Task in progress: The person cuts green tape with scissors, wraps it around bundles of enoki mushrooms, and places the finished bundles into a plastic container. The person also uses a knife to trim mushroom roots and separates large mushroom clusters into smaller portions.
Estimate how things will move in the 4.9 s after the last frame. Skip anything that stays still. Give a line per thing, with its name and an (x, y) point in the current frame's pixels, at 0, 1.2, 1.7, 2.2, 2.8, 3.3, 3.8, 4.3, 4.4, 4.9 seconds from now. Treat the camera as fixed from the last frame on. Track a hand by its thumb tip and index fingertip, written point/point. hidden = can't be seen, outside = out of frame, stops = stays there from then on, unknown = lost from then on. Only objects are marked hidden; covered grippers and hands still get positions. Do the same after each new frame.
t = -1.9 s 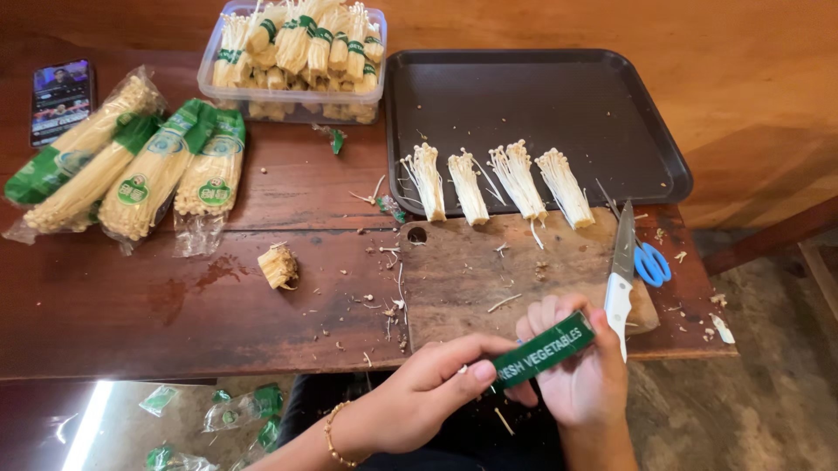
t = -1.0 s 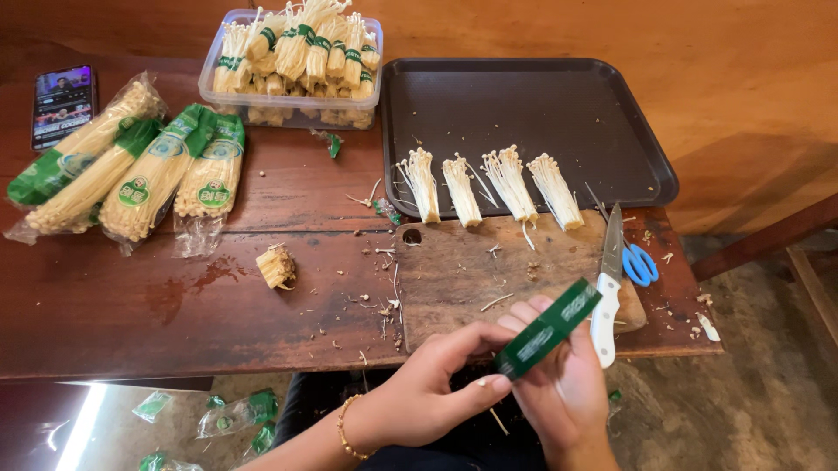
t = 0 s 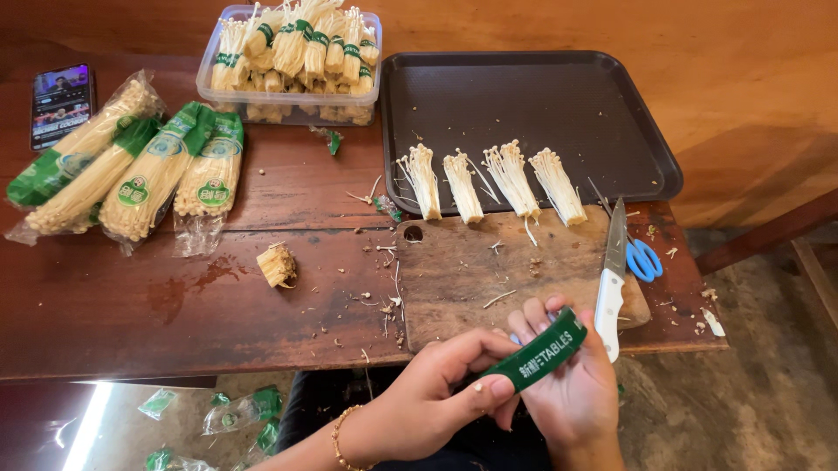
green tape roll: (538, 355) (525, 419) (517, 414) (468, 467) outside (425, 446) (315, 407) (255, 414) (259, 420) (264, 448)
left hand: (506, 384)/(526, 369) (497, 401)/(516, 327) (489, 390)/(508, 306) (486, 429)/(514, 366) (466, 415)/(482, 374) (425, 363)/(425, 361) outside/(322, 452) (252, 435)/(243, 427) (264, 441)/(250, 424) (279, 462)/(258, 434)
right hand: (591, 310)/(555, 311) (538, 426)/(554, 401) (560, 425)/(531, 377) (517, 469)/(524, 452) (498, 460)/(509, 458) (469, 413)/(472, 406) (347, 351)/(351, 356) (265, 336)/(277, 335) (260, 334)/(273, 331) (258, 341)/(269, 339)

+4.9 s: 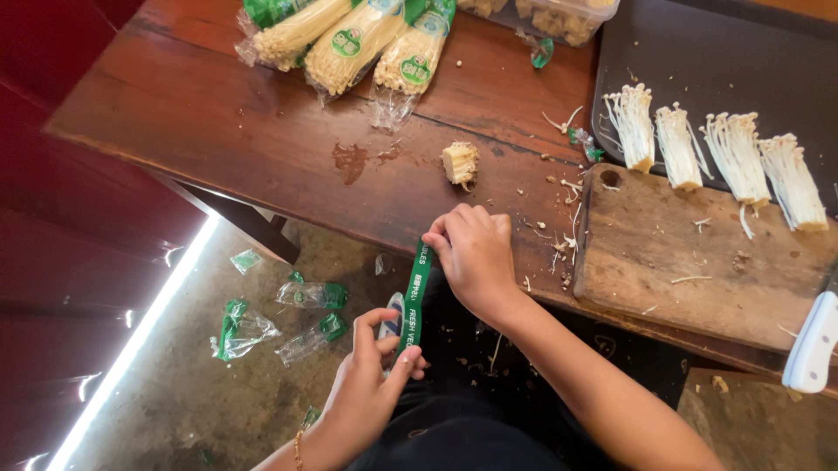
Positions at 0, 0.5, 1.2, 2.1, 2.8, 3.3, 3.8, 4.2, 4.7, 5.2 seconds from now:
green tape roll: (401, 335) (380, 319) (366, 338) (363, 343) (363, 360) (359, 365) (354, 349) (343, 342) (342, 318) (346, 316)
blue-handled scissors: outside outside outside outside (446, 365) (440, 362) (397, 318) (381, 287) (407, 219) (397, 203)
white-handled knife: (822, 314) (822, 314) (822, 314) (832, 282) hidden hidden hidden hidden hidden hidden
left hand: (414, 352)/(395, 320) (394, 313)/(384, 293) (377, 323)/(376, 313) (376, 328)/(376, 316) (376, 331)/(374, 330) (372, 330)/(370, 330) (359, 342)/(363, 325) (353, 336)/(340, 294) (353, 334)/(329, 304) (345, 344)/(334, 307)
right hand: (424, 236)/(435, 238) (422, 240)/(439, 220) (837, 271)/outside (835, 286)/outside (447, 408)/(450, 369) (435, 398)/(439, 366) (375, 345)/(390, 300) (373, 295)/(379, 264) (400, 240)/(402, 209) (394, 238)/(403, 191)

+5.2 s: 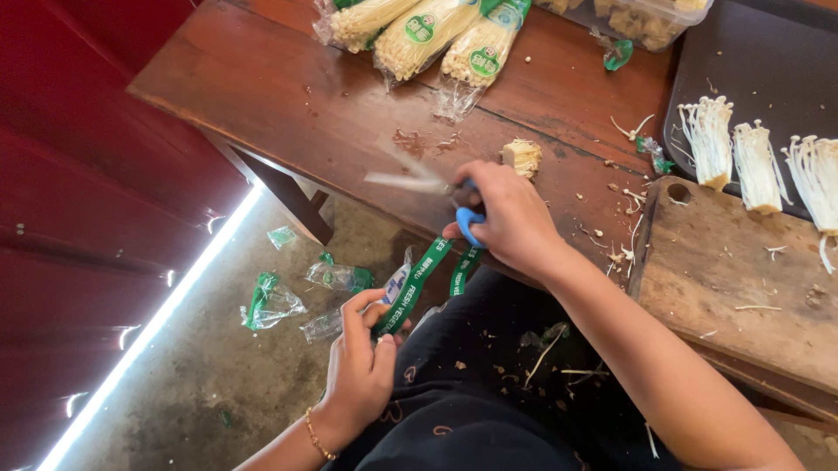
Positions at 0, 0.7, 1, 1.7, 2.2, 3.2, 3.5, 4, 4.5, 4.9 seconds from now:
green tape roll: (390, 304) (382, 337) (378, 342) (374, 352) (381, 340) (381, 294) (378, 292) (386, 318) (373, 330) (372, 333)
blue-handled scissors: (456, 196) (481, 373) (457, 365) (454, 358) (420, 308) (429, 191) (428, 174) (467, 318) (442, 344) (434, 341)
left hand: (387, 331)/(379, 293) (386, 316)/(384, 317) (383, 318)/(383, 320) (381, 320)/(378, 323) (393, 336)/(393, 316) (394, 291)/(362, 245) (389, 302)/(364, 260) (390, 303)/(390, 296) (370, 305)/(371, 307) (371, 306)/(371, 308)
right hand: (445, 231)/(458, 185) (465, 416)/(477, 371) (448, 402)/(462, 373) (445, 397)/(456, 362) (404, 325)/(413, 295) (430, 215)/(437, 178) (430, 208)/(437, 166) (448, 346)/(459, 300) (435, 386)/(447, 353) (428, 382)/(440, 350)

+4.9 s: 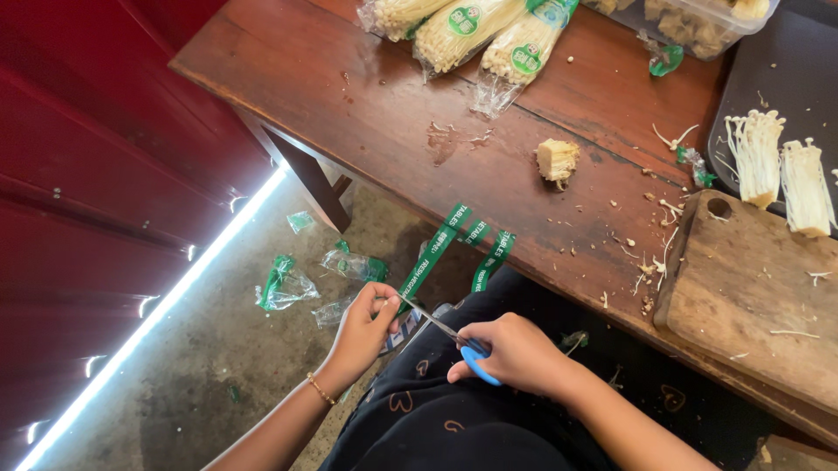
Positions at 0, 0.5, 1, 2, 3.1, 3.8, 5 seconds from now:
green tape roll: (395, 327) (384, 335) (397, 322) (392, 272) (382, 310) (374, 321) (365, 335)
blue-handled scissors: (460, 341) (477, 352) (431, 292) (435, 185) (456, 335) (428, 327) (430, 331)
green printed tape strip: hidden hidden hidden (412, 235) (411, 244) (408, 265) (441, 233)
left hand: (396, 301)/(396, 302) (397, 320)/(399, 312) (409, 319)/(409, 301) (420, 262)/(389, 227) (384, 295)/(383, 294) (379, 296)/(380, 298) (376, 305)/(374, 303)
right hand: (451, 381)/(464, 351) (459, 385)/(466, 347) (425, 313)/(429, 275) (450, 209)/(447, 173) (444, 374)/(460, 342) (414, 373)/(440, 347) (419, 376)/(437, 340)

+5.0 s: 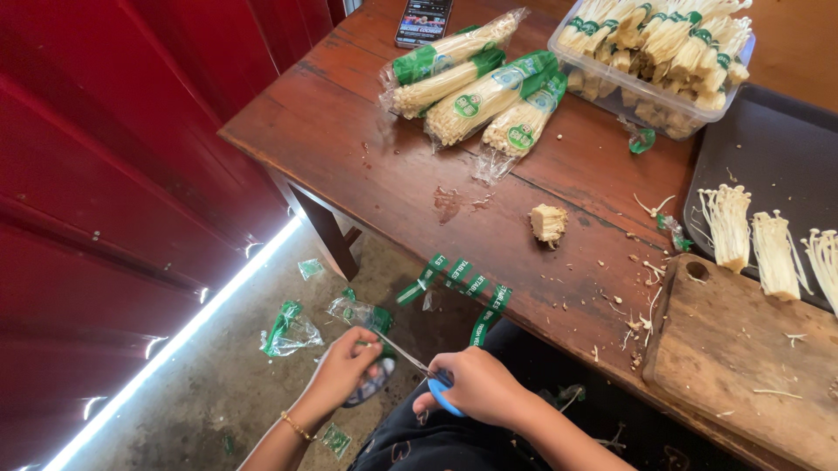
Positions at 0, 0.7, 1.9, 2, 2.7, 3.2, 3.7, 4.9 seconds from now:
green tape roll: (368, 378) (424, 175) (427, 190) stops
blue-handled scissors: (429, 374) (680, 264) (662, 284) stops
trimmed enoki mushroom bundle: (729, 228) (729, 228) (729, 228) (729, 228) (729, 228) (729, 228) (724, 212) outside
green printed tape strip: (422, 280) (422, 280) (424, 272) (425, 276) (527, 330) outside outside outside
left hand: (380, 346)/(378, 345) (441, 208)/(454, 187) (417, 293)/(415, 292) (413, 299)/(415, 295) (475, 360)/(454, 305) (759, 286)/(730, 258) (712, 238)/(701, 234) outside
right hand: (415, 413)/(434, 381) (690, 288)/(705, 266) (494, 366)/(498, 340) (497, 373)/(508, 338) (505, 315)/(479, 301) outside outside outside

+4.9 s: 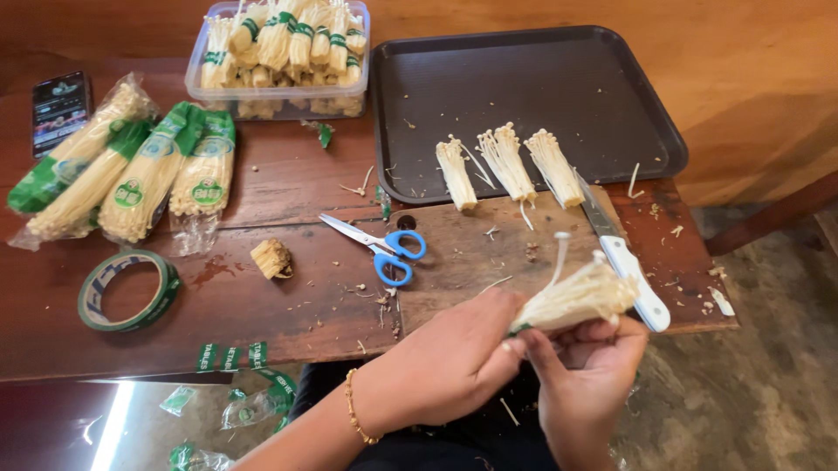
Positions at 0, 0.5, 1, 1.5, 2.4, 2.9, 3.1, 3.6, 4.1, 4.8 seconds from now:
trimmed enoki mushroom bundle: (566, 301) (572, 332) (584, 414) (532, 371) (507, 339) (486, 349) (497, 329) (507, 315) (472, 328) (349, 58)
green printed tape strip: (521, 330) (523, 350) (531, 395) (502, 353) (520, 339) (491, 374) (509, 331) (507, 311) (479, 333) (344, 83)
left hand: (519, 356)/(524, 309) (520, 354)/(515, 314) (519, 421)/(532, 387) (503, 367)/(498, 346) (486, 348)/(476, 329) (477, 337)/(479, 329) (478, 362)/(481, 317) (485, 334)/(484, 314) (452, 300)/(449, 302) (342, 96)/(327, 88)
right hand: (532, 333)/(593, 318) (529, 334)/(522, 313) (540, 362)/(536, 342) (542, 323)/(504, 316) (510, 357)/(526, 289) (504, 371)/(502, 332) (514, 347)/(547, 260) (512, 336)/(563, 245) (473, 340)/(477, 303) (459, 279)/(475, 215)

